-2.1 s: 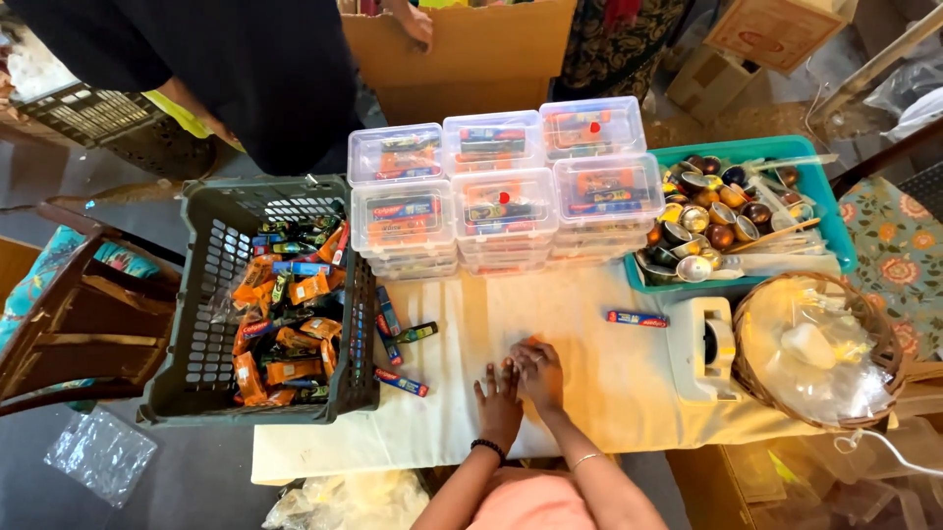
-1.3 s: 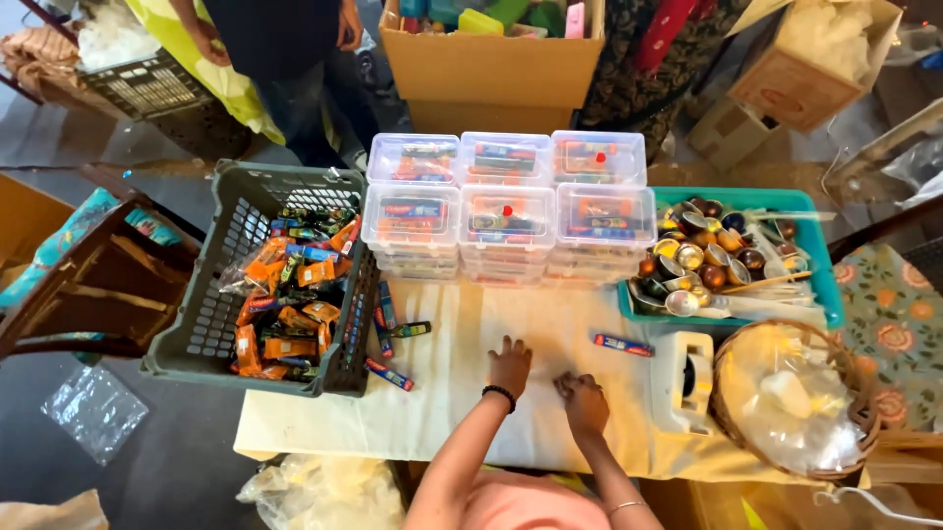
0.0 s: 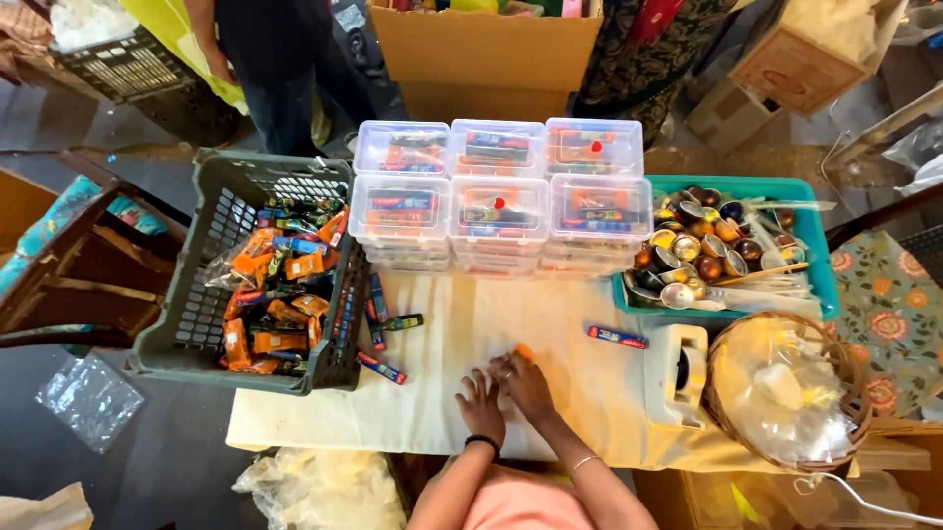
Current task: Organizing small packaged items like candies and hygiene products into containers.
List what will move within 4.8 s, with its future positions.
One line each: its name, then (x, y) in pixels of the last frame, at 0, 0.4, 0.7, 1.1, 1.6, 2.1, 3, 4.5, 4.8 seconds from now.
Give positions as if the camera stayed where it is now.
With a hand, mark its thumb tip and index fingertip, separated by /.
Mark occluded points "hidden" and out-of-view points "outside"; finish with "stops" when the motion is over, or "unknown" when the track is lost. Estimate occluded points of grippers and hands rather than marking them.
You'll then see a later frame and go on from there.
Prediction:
orange packet: (520, 358) (497, 377) (503, 376) (511, 358) (516, 341) (503, 350) stops
brown wiping cloth: hidden hidden hidden hidden hidden hidden (530, 389) (519, 364) (519, 364)
left hand: (491, 407)/(489, 375) (490, 408)/(492, 372) (492, 405)/(494, 368) (499, 388)/(497, 350) (499, 400)/(500, 367) (494, 399)/(491, 361) (513, 397)/(510, 402) (775, 429)/(762, 434) (744, 412)/(685, 368)
right hand: (496, 366)/(493, 367) (510, 365)/(513, 355) (514, 376)/(525, 384) (526, 370)/(525, 367) (502, 365)/(496, 353) (524, 317)/(526, 326) (612, 450)/(615, 431) (750, 521)/(745, 509) (746, 439)/(732, 440)

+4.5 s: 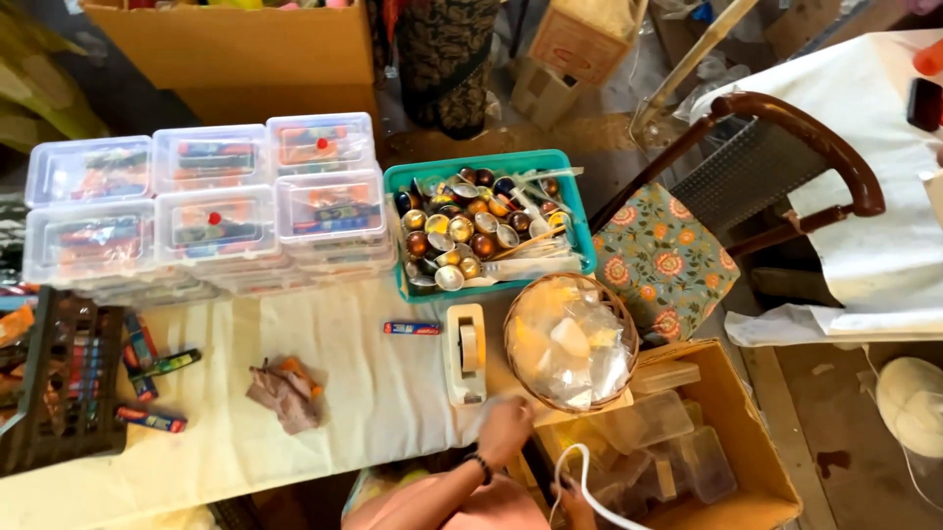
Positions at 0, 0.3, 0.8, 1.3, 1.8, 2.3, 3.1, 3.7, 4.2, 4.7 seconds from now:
orange packet: (299, 372) (299, 372) (299, 372) (299, 372) (299, 372) (306, 362) hidden hidden (264, 352) (257, 349)
brown wiping cloth: (284, 395) (284, 395) (284, 395) (284, 395) (258, 382) (279, 384) (281, 363) (306, 367) (272, 361) (201, 347)
cream tape dispenser: (466, 353) (468, 347) (457, 340) (443, 337) (382, 347) stops
black phone with white cable: hidden (521, 433) (502, 364) (485, 361) stops
left hand: (529, 400)/(524, 407) (495, 392)/(445, 361) (483, 380)/(444, 364) (472, 383)/(429, 362) (272, 394)/(246, 386) (262, 373)/(254, 363) (273, 375)/(289, 372) (299, 379)/(307, 384) (236, 348)/(247, 348) (212, 344)/(237, 326)
right hand: (552, 481)/(554, 470) (523, 411)/(517, 414) (506, 392)/(514, 381) (530, 394)/(538, 382) (341, 405)/(335, 398) (297, 366)/(307, 357) (277, 371)/(267, 344) (304, 369)/(297, 356) (263, 351)/(263, 349) (198, 363)/(189, 333)

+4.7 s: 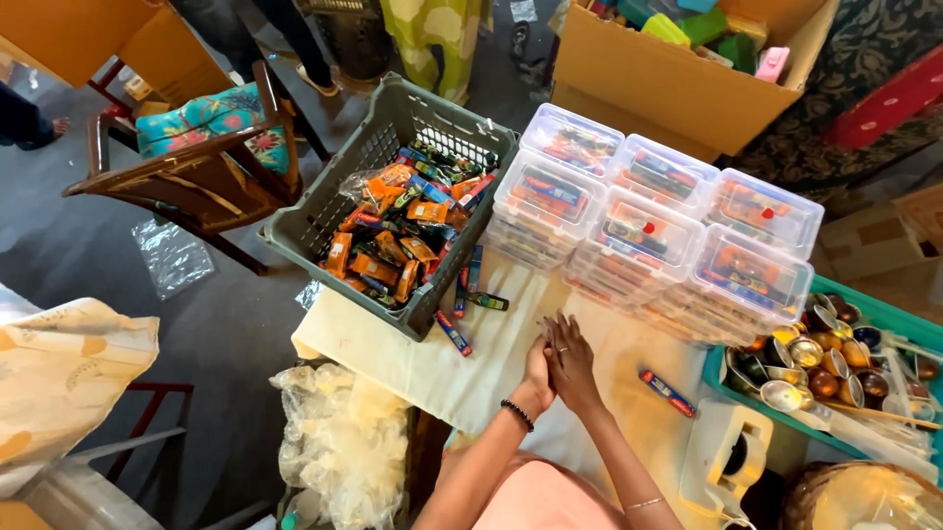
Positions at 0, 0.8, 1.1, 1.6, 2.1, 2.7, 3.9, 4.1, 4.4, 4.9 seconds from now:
orange packet: (546, 348) (542, 339) (539, 335) (533, 328) (528, 321) (540, 372) (549, 388) (533, 371) (553, 393) (562, 386)
brown wiping cloth: (551, 336) (574, 363) (562, 325) (543, 316) (526, 337) (551, 325) (559, 347) (577, 378) (560, 351) (561, 356)
left hand: (542, 331)/(563, 327) (542, 313)/(554, 304) (550, 321)/(568, 303) (534, 325)/(559, 309) (521, 304)/(538, 292) (534, 342)/(555, 337) (541, 357)/(563, 356) (526, 349)/(552, 341) (543, 355)/(570, 359) (549, 348)/(576, 347)
right hand: (546, 348)/(551, 318) (587, 338)/(584, 323) (548, 343)/(568, 312) (536, 327)/(529, 305) (531, 348)/(526, 330) (552, 306)/(549, 313) (564, 332)/(558, 333) (588, 341)/(572, 337) (567, 335)/(568, 325) (567, 332)/(574, 330)

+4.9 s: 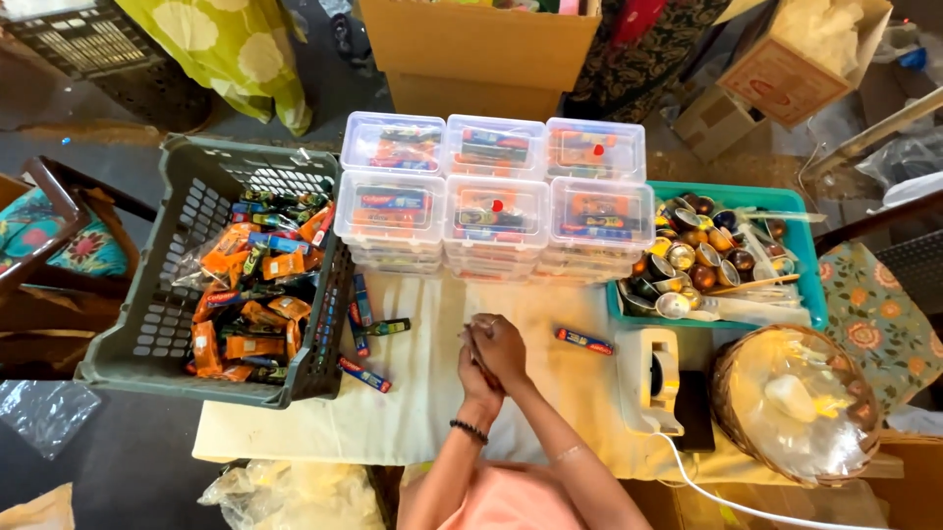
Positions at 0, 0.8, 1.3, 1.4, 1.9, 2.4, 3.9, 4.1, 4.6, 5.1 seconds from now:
orange packet: (494, 370) (504, 353) (506, 353) (506, 353) (573, 318) stops
brown wiping cloth: (477, 347) (510, 389) (525, 390) (523, 391) (583, 366) (516, 429) (510, 436) (511, 437) (513, 438) (519, 433)
left hand: (465, 344)/(490, 330) (469, 330)/(485, 334) (482, 347)/(491, 352) (474, 352)/(483, 351) (392, 440)/(400, 432) (307, 353)/(316, 341) (312, 262)/(301, 227) (305, 284)/(300, 255) (300, 304)/(300, 277) (267, 264)/(251, 249)
right hand: (472, 325)/(478, 318) (497, 361)/(499, 344) (524, 350)/(528, 349) (525, 349)/(528, 346) (598, 326)/(602, 333) (507, 399)/(509, 397) stops

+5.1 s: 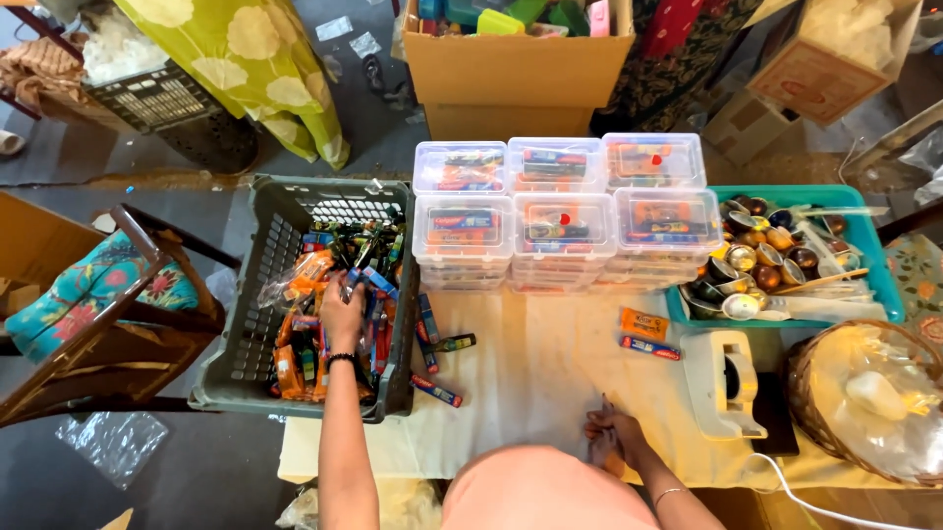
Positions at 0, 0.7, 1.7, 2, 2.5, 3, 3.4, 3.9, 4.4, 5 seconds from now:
brown wiping cloth: (606, 445) (602, 440) (603, 443) (601, 440) (598, 436) (603, 436) (596, 416) (551, 356) stops
clear plastic bag: (283, 286) (283, 286) hidden hidden hidden (331, 292) (341, 295) (511, 399) (634, 441) (576, 445)
left hand: (360, 285)/(344, 271) (388, 309)/(370, 311) (391, 348)/(395, 326) (360, 346)/(367, 328) (348, 379)/(349, 373) (324, 295)/(335, 275) (319, 315)/(329, 274) (504, 393)/(518, 364) (608, 419)/(601, 397) (543, 429)/(531, 415)
right hand: (593, 416)/(590, 415) (590, 414)/(584, 413) (591, 416)/(588, 416) (591, 414)/(586, 415) (587, 413)/(586, 404) (592, 412)/(587, 412) (581, 396)/(578, 388) (540, 425)/(535, 362) (647, 402)/(643, 392) (594, 403)/(589, 407)

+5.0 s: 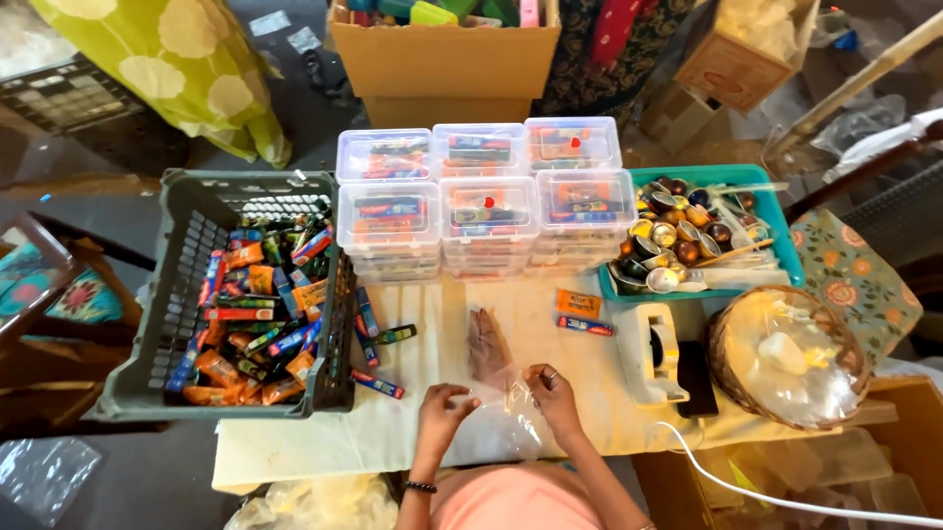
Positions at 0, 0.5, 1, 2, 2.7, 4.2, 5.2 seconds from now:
clear plastic bag: (508, 412) (460, 360) (409, 336) hidden (411, 330) stops
black and green small tube box: (395, 334) (395, 334) (395, 334) (398, 311) (412, 300) (551, 362) (542, 351)
blue small tube box: (367, 312) (367, 312) (367, 312) (367, 312) (393, 291) (392, 303) (392, 303)
left hand: (479, 401)/(468, 388) (430, 380)/(428, 351) (448, 408)/(434, 368) (459, 395)/(459, 385) (424, 358)/(428, 352) (496, 354)/(493, 344) (501, 351)/(500, 354)
right hand: (528, 373)/(525, 376) (535, 348)/(534, 349) (433, 320)/(435, 303) (376, 315)/(401, 302) (413, 311)/(417, 298) (560, 348)/(561, 347) (571, 359)/(564, 362)

